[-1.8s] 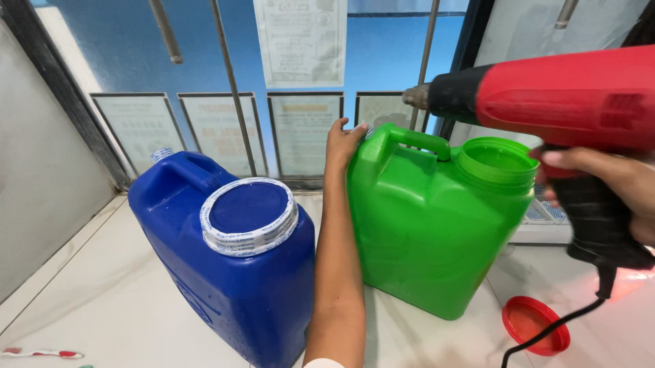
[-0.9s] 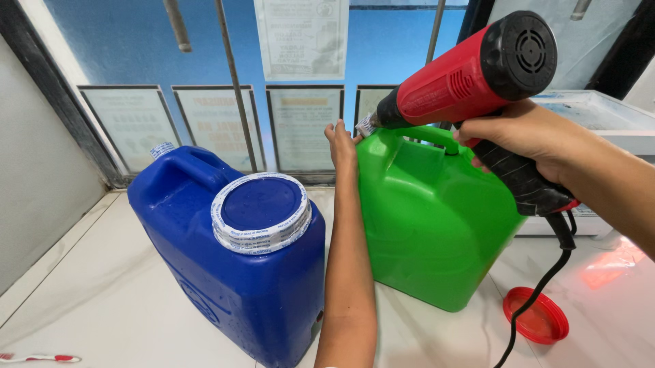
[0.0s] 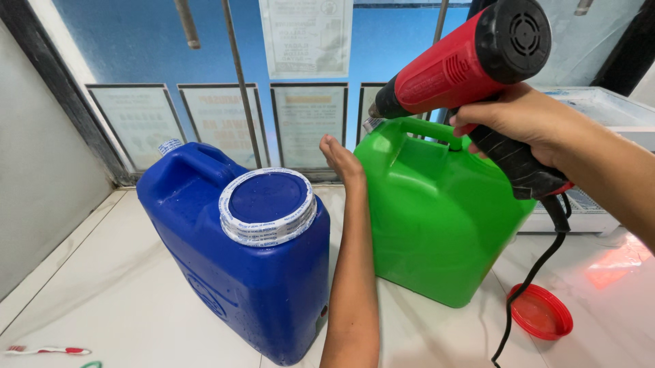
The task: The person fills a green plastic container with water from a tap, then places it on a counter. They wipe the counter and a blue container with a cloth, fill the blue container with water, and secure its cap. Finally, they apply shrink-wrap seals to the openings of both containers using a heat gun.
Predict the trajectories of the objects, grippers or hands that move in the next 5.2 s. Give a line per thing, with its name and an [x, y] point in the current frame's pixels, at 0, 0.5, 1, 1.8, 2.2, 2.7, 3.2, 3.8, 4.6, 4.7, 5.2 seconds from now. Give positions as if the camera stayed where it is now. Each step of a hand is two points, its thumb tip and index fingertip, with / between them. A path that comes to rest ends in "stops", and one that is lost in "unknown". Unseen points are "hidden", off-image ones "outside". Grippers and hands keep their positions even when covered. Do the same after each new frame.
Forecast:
red and black heat gun: [466, 74] outside [626, 101] [611, 106] stops
red screw cap: [539, 312] [539, 312] [551, 316] [583, 192] [475, 141] [479, 142] [489, 139] [508, 143] [495, 159] [473, 155] [485, 158]
left hand: [328, 138]/[327, 135] [360, 168]/[347, 151] [537, 339]/[539, 336] [592, 189]/[577, 168] [459, 124]/[453, 109] [456, 131]/[452, 122] [458, 115]/[451, 97] [479, 160]/[496, 116] [540, 151]/[503, 130] [520, 146]/[478, 132] [531, 164]/[507, 134]
right hand: [457, 120]/[455, 122] [652, 138]/[648, 139] [611, 127]/[628, 118] [590, 177]/[563, 160] [497, 106]/[472, 104] [508, 119]/[473, 117] [519, 129]/[502, 126] [527, 93]/[502, 113] [523, 194]/[519, 191] [505, 200]/[507, 203] [525, 185]/[519, 179]

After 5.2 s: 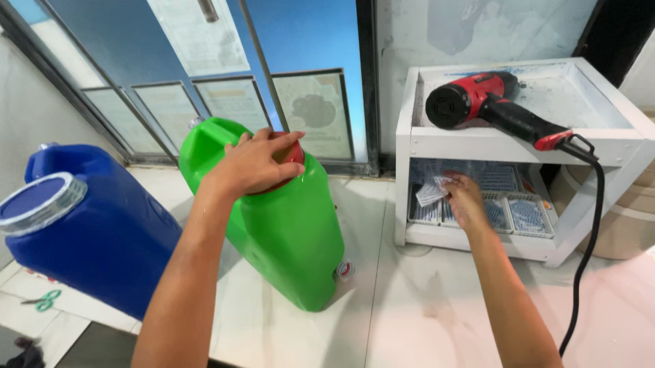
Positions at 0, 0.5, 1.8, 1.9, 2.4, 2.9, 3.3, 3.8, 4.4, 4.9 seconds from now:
red and black heat gun: [477, 100] [477, 100] [477, 100] [477, 100] [477, 100] [477, 100] [477, 100] [467, 91] [495, 71] [474, 177]
red screw cap: [276, 160] [258, 155] stops
printed shrink-wrap seal band: [433, 190] [354, 203] [263, 165] [265, 168] [263, 161] [265, 159] [266, 166] [265, 169] [267, 170] [262, 173]
left hand: [303, 172]/[303, 134] [327, 194]/[324, 190] [231, 188]/[231, 182] [228, 195]/[229, 193] [218, 153]/[220, 147] [219, 154]/[210, 137] [221, 158]/[211, 143] [212, 151]/[208, 142] [210, 149]/[212, 141] [222, 171]/[199, 156]
right hand: [445, 182]/[445, 175] [375, 197]/[373, 175] [313, 131]/[298, 126] [322, 136]/[299, 129] [296, 127]/[277, 113] [284, 122]/[274, 106] [282, 124]/[272, 115] [469, 100]/[483, 83] [478, 101]/[495, 97] [462, 206]/[441, 196]

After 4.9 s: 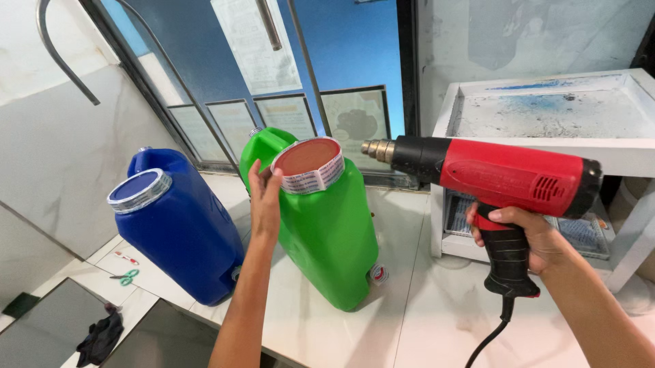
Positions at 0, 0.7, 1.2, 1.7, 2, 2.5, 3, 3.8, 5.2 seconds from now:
red and black heat gun: [501, 182] [481, 198] [423, 270] [325, 170] [390, 124] [486, 141] [479, 221] [318, 277] [484, 236]
left hand: [278, 171]/[260, 160] [304, 183]/[262, 160] [271, 164]/[276, 145] [267, 163]/[278, 143] [271, 149]/[281, 129] [295, 125]/[313, 121] [230, 132]/[261, 116] [244, 188]/[261, 170] [275, 194]/[275, 168]
right hand: [493, 213]/[474, 204] [481, 232]/[464, 227] [427, 311]/[430, 285] [364, 210]/[378, 205] [428, 167]/[434, 168] [500, 179]/[484, 182] [493, 260]/[473, 251] [334, 343]/[339, 328] [508, 271]/[490, 259]

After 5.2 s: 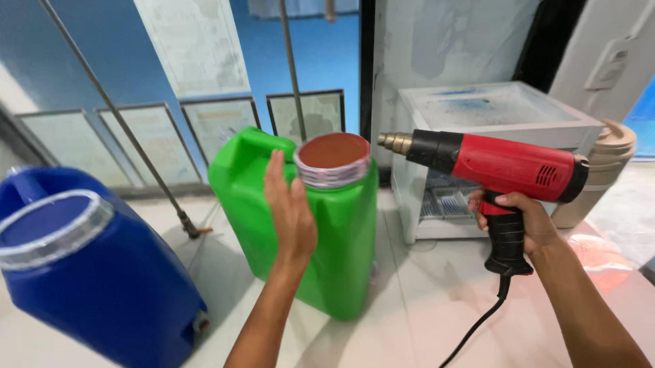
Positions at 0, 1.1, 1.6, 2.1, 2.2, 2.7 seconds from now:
red and black heat gun: [501, 172] [460, 240] [507, 185] [468, 83] [462, 88] [466, 103]
left hand: [295, 186]/[281, 159] [361, 286]/[356, 279] [296, 318]/[287, 309] [335, 268]/[325, 252] [321, 280]/[311, 263] [293, 296]/[279, 284]
right hand: [501, 201]/[479, 199] [455, 268]/[445, 268] [489, 217]/[484, 218] [461, 108]/[479, 88] [465, 107]/[474, 89] [364, 255]/[354, 260]

